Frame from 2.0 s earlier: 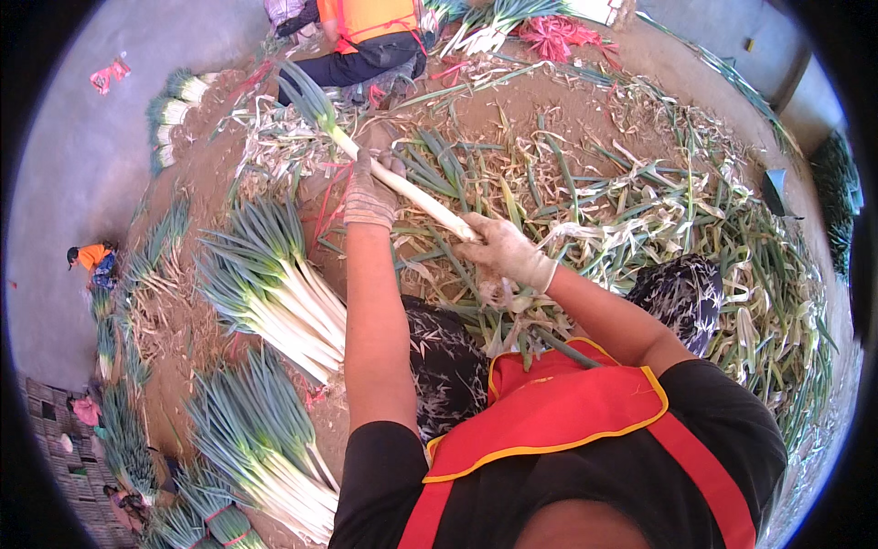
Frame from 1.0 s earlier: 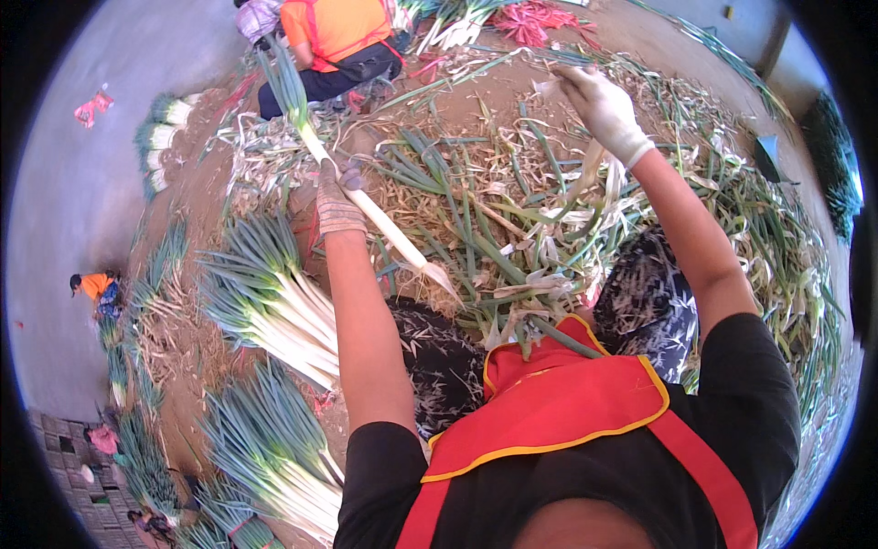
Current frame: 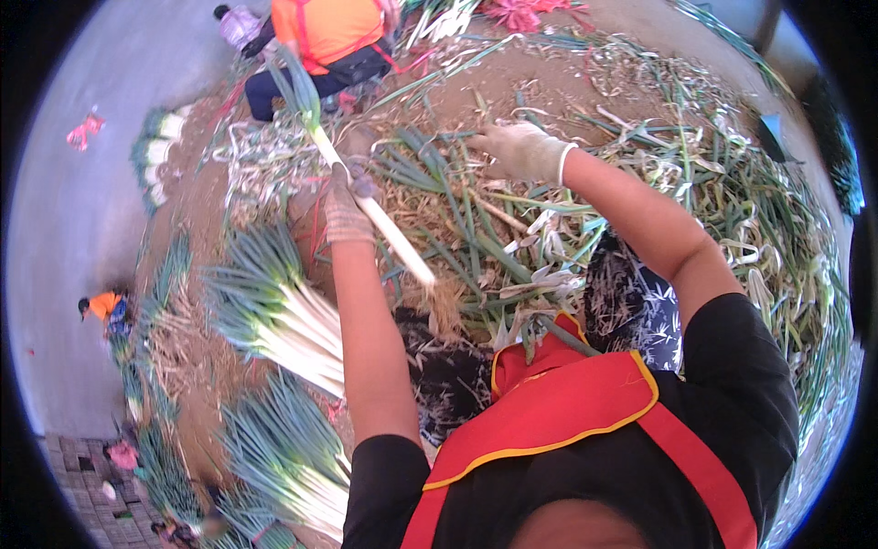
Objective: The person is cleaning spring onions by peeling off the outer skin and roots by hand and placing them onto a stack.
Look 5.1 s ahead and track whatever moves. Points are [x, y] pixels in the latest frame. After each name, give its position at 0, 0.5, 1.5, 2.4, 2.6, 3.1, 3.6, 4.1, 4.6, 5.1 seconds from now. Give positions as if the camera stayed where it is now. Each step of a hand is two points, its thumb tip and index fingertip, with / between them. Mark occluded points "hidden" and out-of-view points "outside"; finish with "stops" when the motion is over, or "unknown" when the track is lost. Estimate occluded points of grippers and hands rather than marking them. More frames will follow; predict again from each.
spring onion with long white stalk: [351, 187] [487, 168] [367, 154] [244, 297] [278, 316] [298, 313] [292, 317] [292, 317] hidden hidden
left hand: [332, 161]/[346, 165] [494, 193]/[493, 189] [369, 157]/[382, 163] [263, 315]/[250, 314] [306, 336]/[295, 338] [327, 332]/[327, 337] [331, 333]/[325, 340] [333, 334]/[305, 343] [332, 332]/[303, 333] [319, 330]/[291, 333]
right hand: [484, 167]/[478, 146] [512, 73]/[519, 75] [433, 244]/[431, 217] [490, 272]/[482, 265] [507, 284]/[502, 280] [502, 287]/[500, 283] [508, 287]/[508, 285] [505, 290]/[504, 279] [526, 224]/[529, 214] [506, 238]/[509, 231]

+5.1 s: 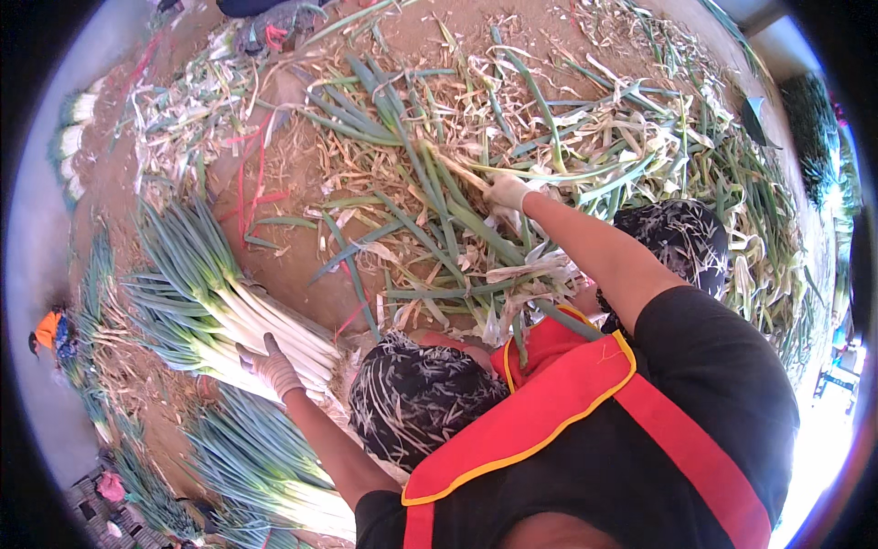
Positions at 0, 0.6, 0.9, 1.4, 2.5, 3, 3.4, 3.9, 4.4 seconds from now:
spring onion with long green leaves: [431, 151] [388, 114] [423, 107] [441, 95] [400, 50] [394, 145] [324, 143] [298, 157] [319, 132]
left hand: [269, 339]/[236, 349] [338, 107]/[346, 112] [410, 112]/[418, 119] [382, 89]/[416, 104] [409, 129]/[410, 85] [366, 99]/[384, 79] [282, 122]/[306, 109] [225, 155]/[267, 124] [314, 137]/[312, 110]
right hand: [484, 200]/[486, 190] [523, 259]/[519, 226] [527, 270]/[527, 247] [553, 261]/[549, 238] [557, 255]/[546, 228] [435, 151]/[440, 108] [408, 207]/[422, 185] [500, 218]/[504, 195] [469, 246]/[459, 207]

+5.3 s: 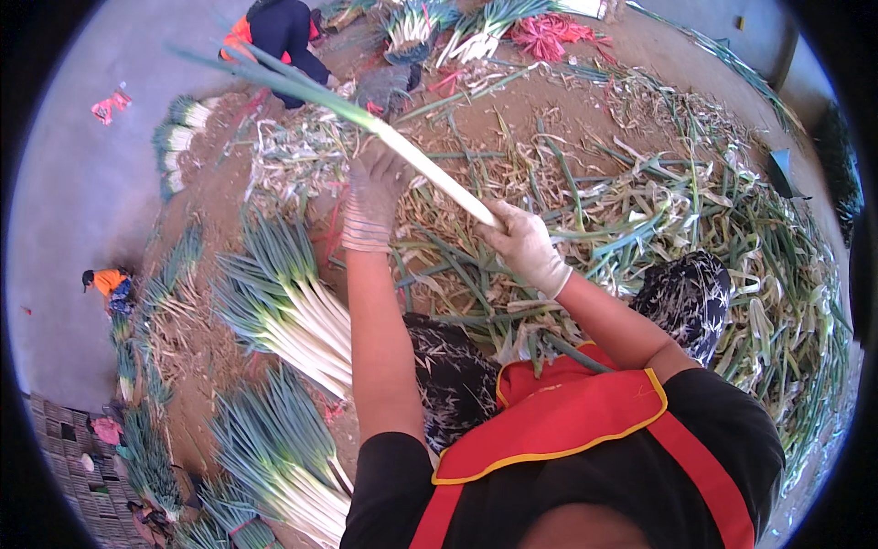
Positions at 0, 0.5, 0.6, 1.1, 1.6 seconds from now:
spring onion with long green leaves: [388, 135] [410, 167] [404, 167] [404, 168] [385, 172]
left hand: [355, 157]/[380, 148] [402, 154]/[411, 141] [391, 154]/[404, 141] [394, 155]/[405, 143] [364, 163]/[391, 159]
right hand: [481, 230]/[483, 206] [423, 177]/[436, 171] [427, 177]/[434, 175] [416, 171]/[425, 171] [479, 180]/[477, 188]

